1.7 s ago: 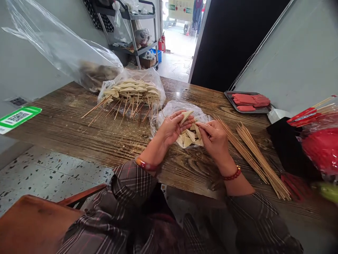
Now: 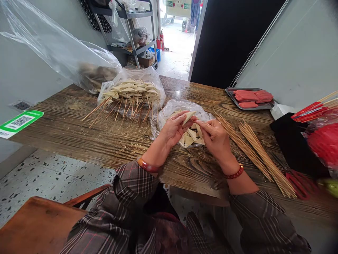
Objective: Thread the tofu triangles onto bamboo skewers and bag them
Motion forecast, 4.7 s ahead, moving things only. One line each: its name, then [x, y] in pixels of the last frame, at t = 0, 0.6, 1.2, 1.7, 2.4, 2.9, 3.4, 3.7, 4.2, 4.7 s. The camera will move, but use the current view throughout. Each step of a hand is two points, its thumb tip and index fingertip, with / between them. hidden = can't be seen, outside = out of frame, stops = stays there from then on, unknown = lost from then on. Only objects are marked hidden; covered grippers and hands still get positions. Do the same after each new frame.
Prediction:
bamboo skewer: [198, 121] [198, 122] [200, 124] [197, 125] [198, 125] [198, 125] [200, 123] [203, 121] [208, 119] [208, 118]
tofu triangle: [188, 117] [191, 116] [194, 118] [192, 118] [192, 119] [194, 120] [192, 118] [199, 117] [203, 116] [204, 115]
left hand: [187, 116]/[188, 112] [194, 117]/[190, 111] [197, 119]/[196, 115] [195, 116]/[199, 119] [195, 116]/[199, 119] [198, 119]/[203, 121] [195, 115]/[198, 117] [202, 119]/[204, 119] [194, 134]/[192, 133] [191, 122]/[187, 122]
right hand: [201, 128]/[195, 121] [200, 127]/[194, 123] [200, 126]/[196, 126] [200, 128]/[195, 128] [201, 127]/[196, 128] [200, 127]/[196, 129] [202, 126]/[197, 127] [204, 124]/[199, 125] [208, 122]/[205, 122] [210, 121]/[206, 122]

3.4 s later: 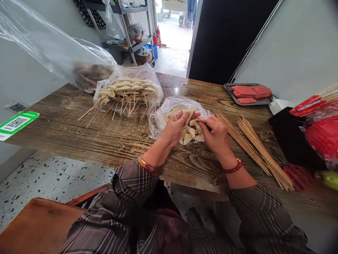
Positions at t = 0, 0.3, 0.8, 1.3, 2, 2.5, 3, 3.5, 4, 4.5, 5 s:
bamboo skewer: [198, 120] [201, 118] [206, 115] [206, 115] [200, 119] [197, 121] stops
tofu triangle: [190, 115] [197, 113] [201, 113] [202, 112] [197, 116] [193, 119] stops
tofu triangle: hidden hidden hidden [184, 118] [179, 109] [181, 111] [177, 109] [177, 109] [177, 110] [178, 110] [181, 110]
left hand: [193, 111]/[196, 114] [199, 116]/[201, 116] [192, 131]/[191, 130] [189, 119]/[185, 119] [178, 112]/[176, 107] [180, 112]/[180, 107] [174, 111]/[174, 105] [174, 111]/[174, 106] [174, 111]/[175, 106] [176, 111]/[176, 105] [181, 111]/[179, 107]
right hand: [200, 122]/[195, 124] [202, 121]/[197, 122] [206, 118]/[203, 119] [208, 118]/[204, 119] [202, 121]/[199, 123] [199, 124]/[195, 124] stops

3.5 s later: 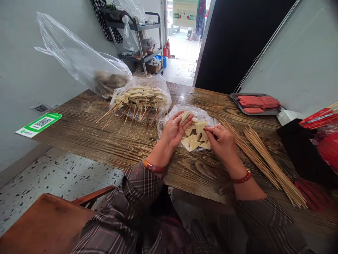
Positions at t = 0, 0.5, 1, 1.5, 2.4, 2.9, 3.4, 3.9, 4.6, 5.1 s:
tofu triangle: [200, 127] [200, 127] [200, 128] [200, 128] [199, 127] [198, 128] [195, 127] [192, 124] [199, 127] [206, 121]
tofu triangle: [185, 116] [186, 116] [186, 116] [189, 117] [189, 117] [190, 118] [189, 118] [187, 116] [193, 119] [200, 116]
left hand: [182, 117]/[183, 113] [183, 117]/[184, 113] [184, 117]/[184, 112] [189, 118]/[187, 114] [193, 116]/[195, 115] [194, 116]/[197, 117] [192, 116]/[193, 117] [188, 112]/[190, 114] [197, 118]/[197, 118] [198, 137]/[195, 138]
right hand: [207, 132]/[202, 130] [207, 132]/[202, 130] [206, 132]/[202, 131] [206, 132]/[201, 131] [205, 132]/[201, 132] [204, 132]/[200, 132] [203, 133]/[199, 133] [205, 133]/[199, 132] [205, 132]/[199, 132] [211, 127]/[206, 127]

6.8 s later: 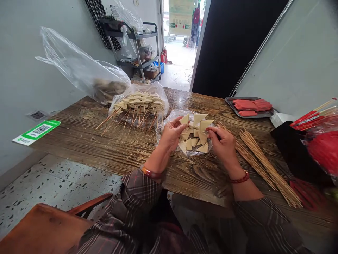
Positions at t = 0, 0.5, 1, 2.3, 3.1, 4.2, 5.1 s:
bamboo skewer: [206, 128] [208, 134] [208, 135] [209, 136] [208, 136] [206, 136] [204, 137]
tofu triangle: [205, 125] [206, 133] [205, 134] [206, 135] [205, 135] [203, 135] [201, 136]
tofu triangle: [199, 119] [199, 129] [198, 130] [198, 131] [197, 130] stops
left hand: [190, 125]/[186, 118] [183, 120]/[183, 119] [182, 119]/[183, 116] [182, 120]/[184, 117] [186, 120]/[184, 118] stops
right hand: [210, 131]/[205, 130] [212, 138]/[208, 137] [212, 139]/[207, 137] [212, 140]/[207, 137] [212, 139]/[207, 138] [209, 140]/[204, 138] [207, 141]/[203, 139]

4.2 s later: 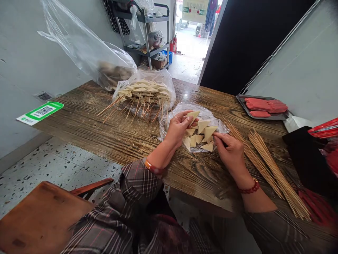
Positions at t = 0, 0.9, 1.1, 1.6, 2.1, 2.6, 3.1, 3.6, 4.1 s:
tofu triangle: [209, 132] [208, 133] [207, 133] [207, 133] [207, 132] [204, 130] [205, 131] [206, 132] [202, 128]
tofu triangle: [202, 126] [201, 127] [201, 127] [201, 127] [200, 126] [198, 125] [199, 125] [200, 126] [194, 123]
left hand: [197, 115]/[194, 113] [195, 113]/[197, 114] [197, 115]/[198, 115] [198, 116]/[199, 116] [200, 116]/[202, 117] [198, 118]/[200, 117] [200, 120]/[202, 118] [202, 121]/[204, 119] [189, 113]/[196, 116]

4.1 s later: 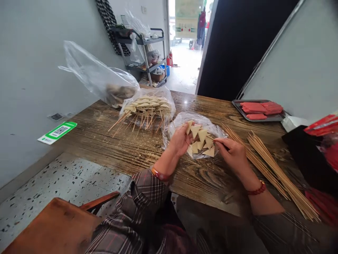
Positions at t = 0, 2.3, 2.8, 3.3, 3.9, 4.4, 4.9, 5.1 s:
bamboo skewer: hidden hidden hidden hidden hidden hidden [241, 111] [217, 110]
right hand: [217, 143]/[212, 142] [158, 94]/[157, 83] [158, 88]/[162, 90] [169, 97]/[170, 97] [240, 146]/[246, 136] [245, 141]/[242, 142] [247, 118]/[240, 117] [225, 122]/[220, 120]

